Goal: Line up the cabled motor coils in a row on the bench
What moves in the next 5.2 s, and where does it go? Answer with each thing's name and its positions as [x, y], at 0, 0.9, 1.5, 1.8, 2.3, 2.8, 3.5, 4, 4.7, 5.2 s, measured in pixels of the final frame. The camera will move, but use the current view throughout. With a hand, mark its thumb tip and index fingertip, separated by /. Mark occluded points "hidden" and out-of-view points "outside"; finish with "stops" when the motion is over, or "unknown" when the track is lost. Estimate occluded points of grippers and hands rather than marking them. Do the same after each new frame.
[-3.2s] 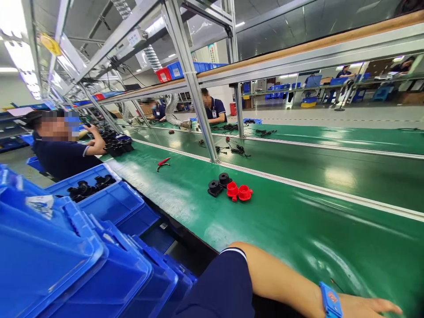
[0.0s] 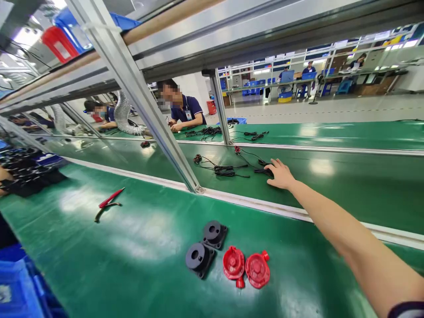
red motor coil with black cable: [238, 151] [286, 172] [354, 201] [371, 205] outside outside outside outside outside outside
red motor coil with black cable: [237, 149] [288, 168] [351, 196] [364, 199] outside outside outside outside outside outside
right hand: [270, 182]/[267, 170] [334, 205]/[337, 199] outside outside unknown

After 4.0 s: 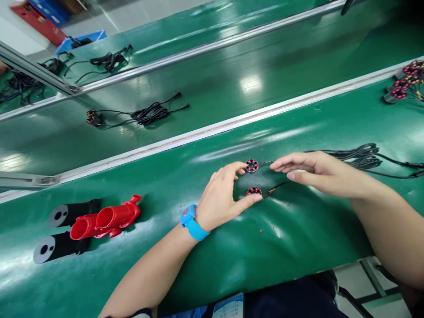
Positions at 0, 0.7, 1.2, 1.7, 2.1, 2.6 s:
red motor coil with black cable: [252, 166] [249, 169] [250, 171] [253, 174] [250, 175] [248, 180]
left hand: [260, 198]/[247, 165] [250, 172]/[253, 150] [251, 176]/[254, 151] [255, 178]/[258, 155] [255, 183]/[251, 176] [256, 197]/[248, 184]
right hand: [287, 177]/[272, 169] [270, 165]/[258, 161] [279, 174]/[265, 173] [265, 165]/[262, 171] [269, 161]/[253, 154] [293, 155]/[280, 147]

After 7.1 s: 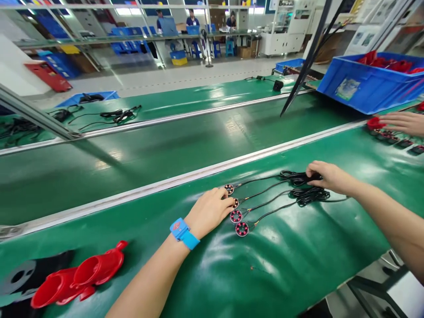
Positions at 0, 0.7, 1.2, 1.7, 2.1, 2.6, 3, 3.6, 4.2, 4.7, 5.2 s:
copper motor coil with black cable: [229, 189] [228, 189] [228, 189] [228, 189] [228, 190] [229, 193] [228, 193] [227, 196] stops
left hand: [233, 208]/[233, 206] [233, 213]/[232, 211] [235, 214]/[234, 212] [234, 212]/[234, 209] [232, 196]/[227, 180] [230, 198]/[230, 182] [231, 200]/[229, 184] [231, 202]/[230, 194] [232, 211]/[233, 208] [235, 220]/[233, 213] [244, 240]/[242, 238]
right hand: [311, 180]/[312, 178] [242, 208]/[240, 204] [242, 200]/[240, 201] [248, 204]/[239, 188] [239, 194]/[230, 181] [236, 186]/[236, 191] [238, 189]/[237, 189] [241, 195]/[236, 186] [247, 183]/[243, 173] [248, 179]/[245, 173] [248, 180]/[245, 174]

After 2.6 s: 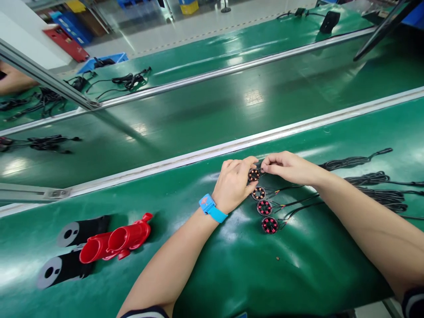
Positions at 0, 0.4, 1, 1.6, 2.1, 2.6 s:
left hand: [254, 181]/[257, 162] [256, 183]/[255, 165] [256, 185]/[255, 176] [258, 197]/[259, 193] [260, 207]/[257, 198] [272, 231]/[269, 227]
right hand: [264, 168]/[263, 173] [266, 172]/[263, 171] [269, 179]/[262, 167] [280, 166]/[274, 153] [283, 161]/[278, 152] [284, 162]/[278, 154]

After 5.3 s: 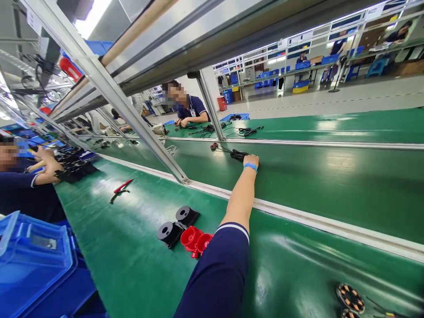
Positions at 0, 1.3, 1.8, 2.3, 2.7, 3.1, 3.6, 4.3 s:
red motor coil with black cable: [214, 148] [228, 152] [274, 190] [301, 199] [320, 206] [334, 205] [363, 255] [360, 275]
red motor coil with black cable: [216, 145] [230, 148] [277, 183] [305, 193] [324, 200] [335, 199] [361, 244] [347, 249]
left hand: [261, 166]/[257, 161] [255, 158]/[255, 151] [366, 223]/[371, 213] [365, 211]/[364, 185] [305, 206]/[313, 191] [321, 208]/[325, 195] [356, 262]/[353, 242] [346, 273]/[349, 273]

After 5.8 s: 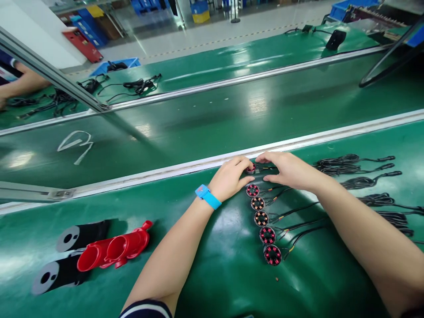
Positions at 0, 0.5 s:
right hand: [265, 176]/[257, 162] [263, 166]/[260, 172]

